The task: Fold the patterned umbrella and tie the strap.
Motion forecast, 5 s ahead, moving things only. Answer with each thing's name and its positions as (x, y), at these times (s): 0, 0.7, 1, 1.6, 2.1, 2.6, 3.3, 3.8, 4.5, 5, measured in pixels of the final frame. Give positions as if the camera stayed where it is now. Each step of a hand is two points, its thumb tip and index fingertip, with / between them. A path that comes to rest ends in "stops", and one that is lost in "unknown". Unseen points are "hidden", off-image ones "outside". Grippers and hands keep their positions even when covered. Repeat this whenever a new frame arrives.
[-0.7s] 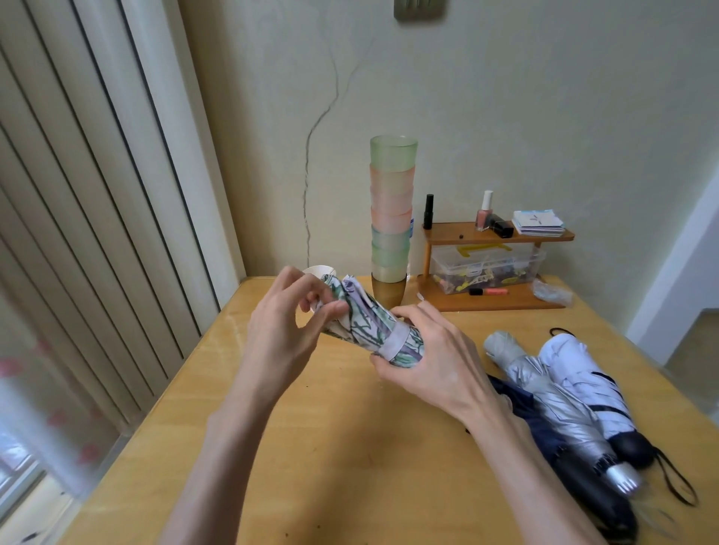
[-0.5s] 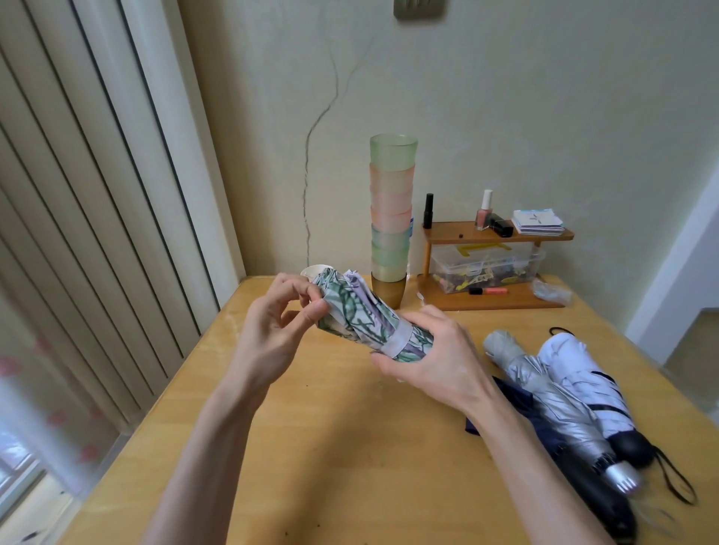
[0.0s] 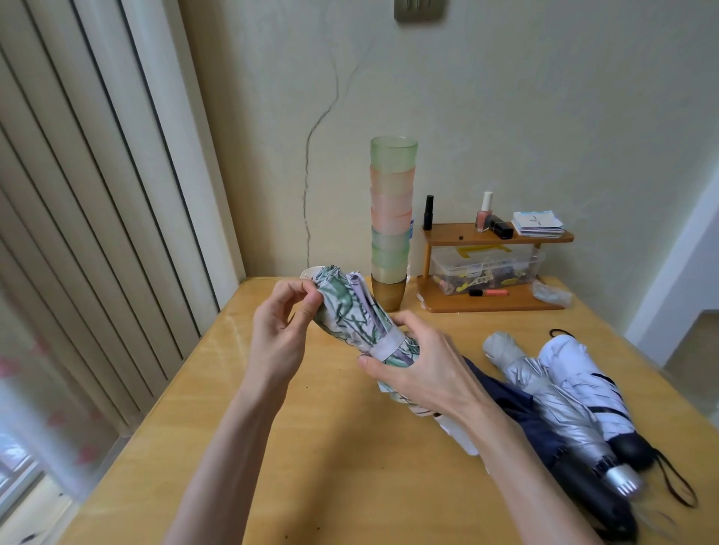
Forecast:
leaf-patterned umbrella: (389, 345) (378, 337) (382, 337) (373, 344) (366, 366) (369, 357) (356, 340) (341, 344) (332, 377) (331, 381)
navy blue umbrella: (539, 436) (539, 436) (539, 436) (539, 436) (539, 436) (539, 436) (539, 436) (539, 436) (530, 429) (382, 409)
left hand: (319, 291)/(320, 301) (327, 287)/(316, 293) (317, 292)/(325, 297) (337, 284)/(340, 284) (332, 307)/(315, 291) (348, 308)/(320, 273) (347, 309)/(340, 304) (330, 303)/(320, 308) (356, 362)/(344, 374) (346, 366)/(329, 375)
right hand: (359, 359)/(379, 330) (364, 350)/(382, 297) (365, 354)/(382, 324) (367, 370)/(375, 318) (348, 396)/(353, 353) (356, 379)/(356, 347) (354, 357)/(367, 322) (344, 378)/(359, 313) (429, 378)/(439, 356) (371, 353)/(383, 344)

